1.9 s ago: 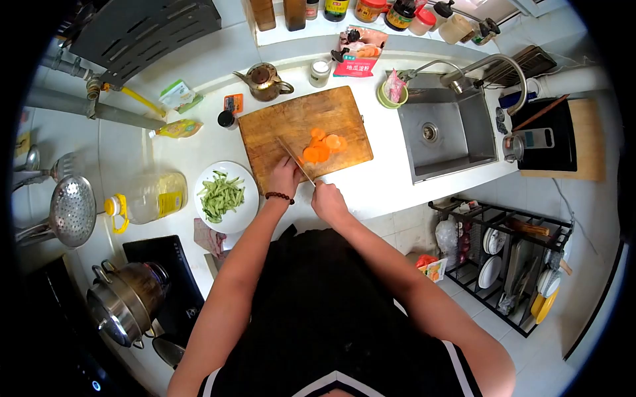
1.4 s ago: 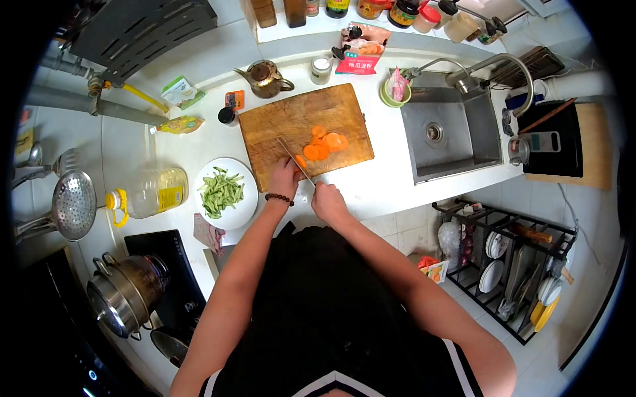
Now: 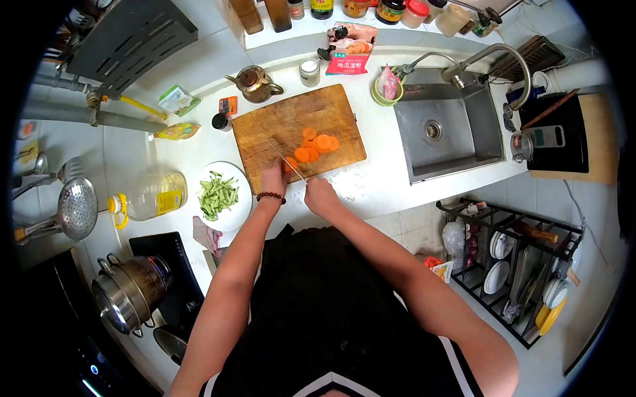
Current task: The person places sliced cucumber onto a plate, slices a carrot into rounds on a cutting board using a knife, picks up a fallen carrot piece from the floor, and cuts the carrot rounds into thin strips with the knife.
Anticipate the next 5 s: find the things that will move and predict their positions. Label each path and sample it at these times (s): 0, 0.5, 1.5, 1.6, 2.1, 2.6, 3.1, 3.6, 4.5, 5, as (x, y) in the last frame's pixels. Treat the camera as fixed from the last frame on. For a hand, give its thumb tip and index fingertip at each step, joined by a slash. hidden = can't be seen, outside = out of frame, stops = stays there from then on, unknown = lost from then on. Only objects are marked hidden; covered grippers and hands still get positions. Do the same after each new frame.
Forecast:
steel cleaver with black handle: (291, 166) (279, 153) (281, 155) (284, 157) (281, 166) (280, 159) (285, 162) (287, 162) (285, 160) (282, 156)
right hand: (310, 188)/(313, 192) (301, 179)/(304, 179) (303, 181)/(306, 181) (304, 181)/(307, 180) (309, 192)/(310, 194) (304, 188)/(307, 188) (303, 186)/(306, 188) (307, 186)/(310, 188) (305, 186)/(308, 189) (302, 182)/(305, 183)

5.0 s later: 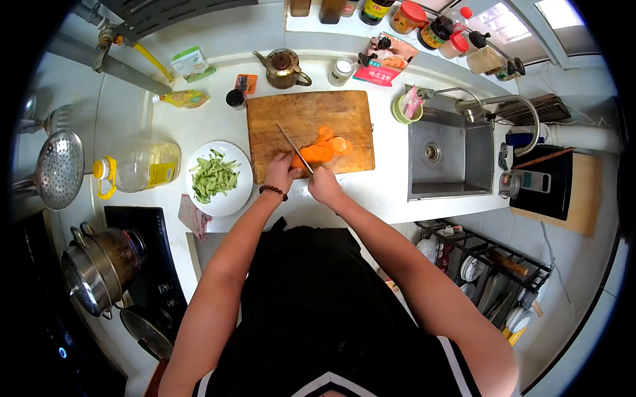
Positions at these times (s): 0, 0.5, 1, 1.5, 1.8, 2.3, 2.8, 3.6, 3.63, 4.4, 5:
steel cleaver with black handle: (296, 150) (304, 150) (301, 151) (299, 152) (298, 152) (303, 147) (299, 149) (310, 149) (309, 148) (280, 164) (418, 160)
carrot end piece: (297, 162) (296, 161) (296, 161) (296, 161) (296, 160) (296, 163) (295, 161) (296, 162) (296, 161) (389, 310) (389, 310)
left hand: (296, 169)/(293, 154) (299, 170)/(291, 157) (298, 172)/(291, 158) (298, 170)/(290, 157) (297, 170)/(291, 156) (298, 171)/(291, 158) (298, 169)/(290, 156) (299, 170)/(291, 158) (299, 170)/(291, 158) (287, 175)/(287, 170) (297, 182)/(300, 184)
right hand: (312, 181)/(314, 182) (318, 180)/(318, 181) (316, 184)/(319, 188) (315, 184)/(317, 187) (315, 184)/(316, 186) (315, 178)/(315, 180) (313, 180)/(315, 182) (320, 180)/(322, 181) (319, 181)/(321, 181) (303, 196)/(303, 195) (402, 181)/(397, 194)

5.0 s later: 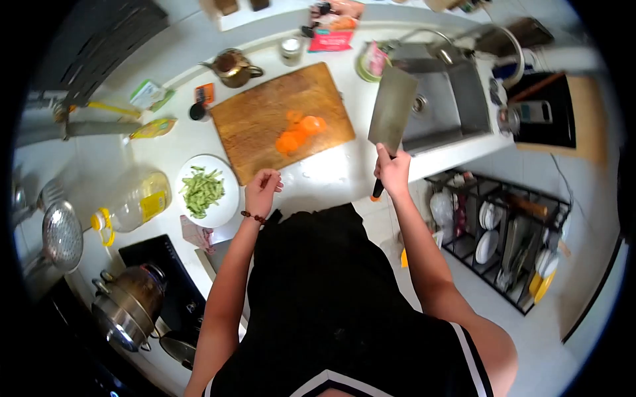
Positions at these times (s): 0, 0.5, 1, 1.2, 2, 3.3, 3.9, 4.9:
steel cleaver with black handle: (391, 117) (448, 266) (440, 291) (443, 296) (441, 307) (439, 307) (439, 310) (428, 320)
left hand: (274, 175)/(277, 175) (382, 218)/(385, 216) (479, 294)/(490, 285) (489, 307)/(500, 301) (507, 324)/(514, 324) (510, 320)/(518, 316) (510, 310)/(513, 307) (480, 334)/(490, 321)
right hand: (379, 144)/(378, 159) (429, 274)/(423, 280) (428, 296)/(423, 301) (430, 300)/(426, 305) (430, 308)/(425, 312) (428, 308)/(423, 312) (427, 311)/(423, 314) (418, 325)/(414, 331)

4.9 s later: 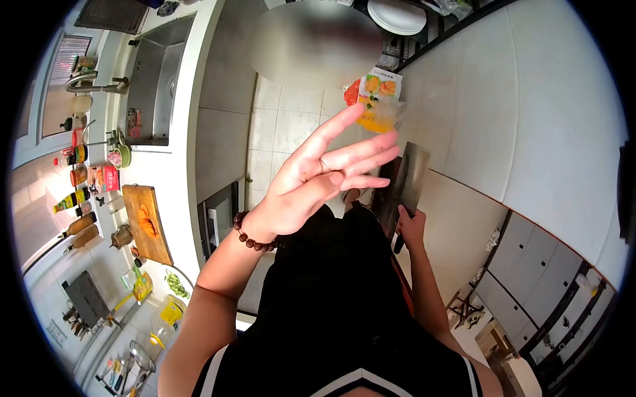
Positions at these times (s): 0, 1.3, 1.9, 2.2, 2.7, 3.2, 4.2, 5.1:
steel cleaver with black handle: (411, 181) (394, 210) (395, 215) (389, 209) (381, 175) (292, 91) (129, 230) (134, 249)
carrot end piece: (369, 152) (369, 152) (368, 153) (359, 159) (278, 138) (124, 163) (145, 261) hidden
left hand: (345, 178)/(356, 102) (365, 164)/(369, 160) (371, 159)/(372, 156) (361, 164)/(358, 156) (274, 144)/(278, 136) (134, 163)/(124, 157) (150, 259)/(148, 263) (123, 296)/(121, 294)
right hand: (400, 205)/(402, 217) (386, 220)/(385, 220) (387, 220)/(384, 219) (382, 218)/(383, 222) (379, 194)/(384, 201) (302, 119)/(306, 126) (134, 229)/(139, 226) (139, 251)/(143, 248)

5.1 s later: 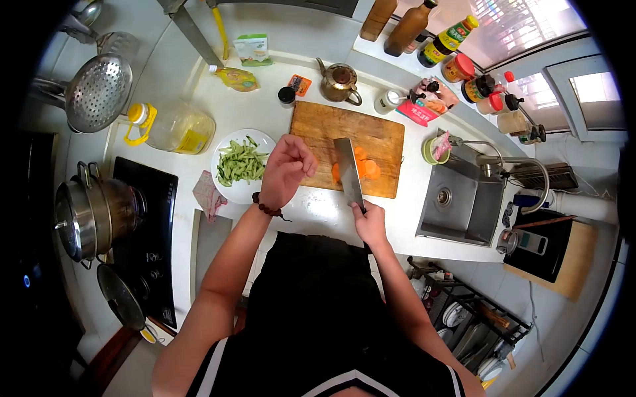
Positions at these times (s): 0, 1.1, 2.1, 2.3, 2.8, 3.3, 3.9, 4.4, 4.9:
steel cleaver with black handle: (350, 175) (354, 179) (334, 164) (318, 156) (317, 161) (314, 155) (313, 153) (312, 157) (310, 149)
left hand: (300, 162)/(301, 150) (318, 219)/(316, 183) (312, 165)/(311, 160) (315, 164)/(316, 156) (313, 170)/(314, 157) stops
right hand: (354, 204)/(355, 208) (356, 210)/(355, 217) (342, 194)/(343, 197) (329, 187)/(331, 188) (325, 198)/(327, 197) (325, 188)/(326, 188) (322, 186)/(323, 188) (323, 193)/(324, 194) (320, 181)/(322, 184)

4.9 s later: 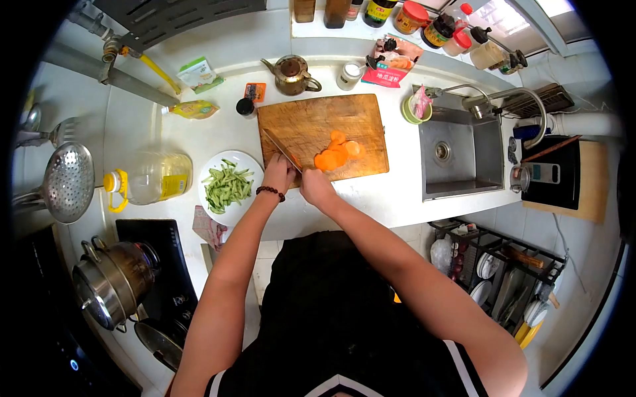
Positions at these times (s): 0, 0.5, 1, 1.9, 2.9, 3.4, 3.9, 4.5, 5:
steel cleaver with black handle: (284, 152) (287, 159) (281, 162) (284, 162) (284, 151) (300, 145) (296, 154) (292, 160) (298, 150)
right hand: (305, 180)/(308, 182) (310, 190)/(311, 190) (307, 193)/(308, 192) (309, 191)/(311, 191) (305, 181)/(308, 182) (314, 175)/(316, 177) (313, 184)/(315, 187) (310, 187)/(312, 189) (311, 180)/(313, 183)

